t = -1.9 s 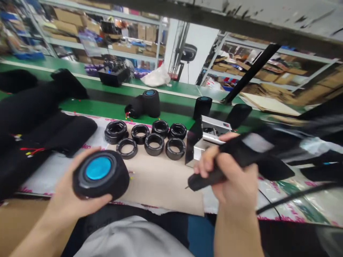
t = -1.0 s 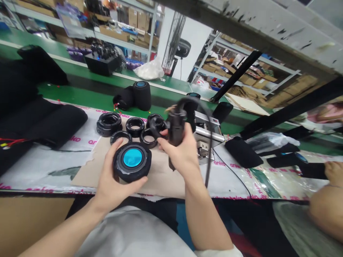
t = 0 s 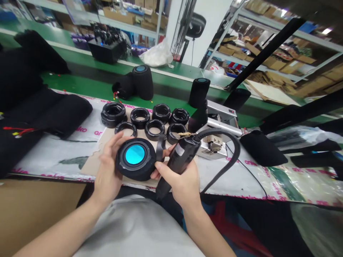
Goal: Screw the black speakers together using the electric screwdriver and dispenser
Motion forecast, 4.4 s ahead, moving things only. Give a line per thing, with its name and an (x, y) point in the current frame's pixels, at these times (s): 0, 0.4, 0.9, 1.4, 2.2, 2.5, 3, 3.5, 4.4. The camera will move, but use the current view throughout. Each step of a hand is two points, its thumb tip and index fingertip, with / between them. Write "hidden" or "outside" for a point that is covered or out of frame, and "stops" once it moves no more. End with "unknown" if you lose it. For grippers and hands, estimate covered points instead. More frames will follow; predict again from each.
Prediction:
black electric screwdriver: (178, 163) (201, 161) (181, 149) (167, 160) (162, 142) (158, 145) (153, 144) (308, 175) (167, 160)
black speaker with blue end: (136, 158) (144, 153) (139, 156) (138, 162) (141, 158) (141, 158) (139, 160) (139, 161) (139, 163)
black plastic ring: (160, 150) (173, 147) (142, 146) (132, 155) (141, 159) (141, 159) (139, 161) (141, 160) (138, 163)
left hand: (104, 152)/(121, 133) (152, 170)/(140, 131) (143, 170)/(140, 135) (143, 182)/(142, 139) (145, 177)/(136, 131) (145, 177)/(138, 135) (150, 183)/(139, 132) (149, 174)/(143, 138) (153, 186)/(148, 137)
right hand: (153, 160)/(167, 153) (168, 162)/(182, 152) (158, 162)/(160, 146) (148, 175)/(152, 154) (148, 176)/(149, 140) (146, 181)/(146, 139) (144, 177)/(149, 147) outside/(311, 149) (142, 179)/(153, 149)

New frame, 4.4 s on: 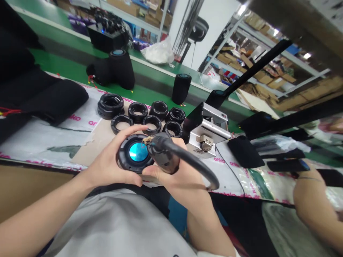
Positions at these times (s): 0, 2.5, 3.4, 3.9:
black electric screwdriver: (164, 153) (298, 127) (312, 127) hidden
black speaker with blue end: (137, 153) (181, 152) stops
black plastic ring: (137, 152) (181, 151) stops
left hand: (148, 176)/(147, 130) (188, 167)/(185, 135) stops
right hand: (139, 169)/(151, 142) (315, 123)/(265, 120) (333, 113)/(275, 122) unknown

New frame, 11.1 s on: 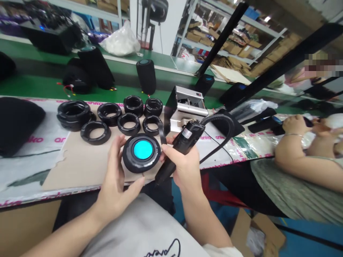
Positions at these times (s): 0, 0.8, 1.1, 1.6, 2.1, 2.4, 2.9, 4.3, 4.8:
black electric screwdriver: (181, 148) (206, 151) (188, 144) (182, 151) (188, 152) (186, 152) (187, 148) hidden (225, 79)
black speaker with blue end: (142, 153) (154, 152) (158, 151) (157, 151) (158, 152) (158, 152) (159, 151) (164, 145) (165, 145)
black plastic ring: (162, 133) (157, 150) (156, 150) (155, 151) (161, 152) (161, 152) (159, 151) (153, 144) (155, 144)
right hand: (161, 144)/(172, 139) (166, 167)/(176, 139) (163, 170)/(171, 133) (154, 171)/(166, 137) (159, 170)/(171, 136) (161, 171)/(169, 137) (165, 166)/(174, 139) unknown

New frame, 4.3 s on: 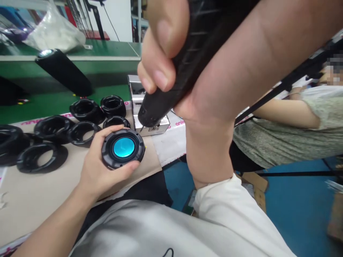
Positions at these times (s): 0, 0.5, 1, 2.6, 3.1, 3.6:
black electric screwdriver: hidden (108, 47) (184, 47) hidden hidden (176, 55)
left hand: (137, 157)/(122, 128) (137, 155)/(123, 127) (137, 158)/(122, 128) (140, 157)/(117, 129) (142, 158)/(113, 125) (140, 157)/(121, 128)

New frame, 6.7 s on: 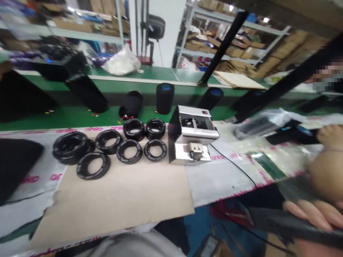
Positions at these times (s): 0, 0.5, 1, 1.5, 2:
black electric screwdriver: hidden (184, 162) (157, 151) (155, 150) (164, 191)
black speaker with blue end: hidden hidden (85, 210) (122, 201) (122, 196)
black plastic ring: (155, 151) (155, 151) (155, 151) (153, 155) (124, 197)

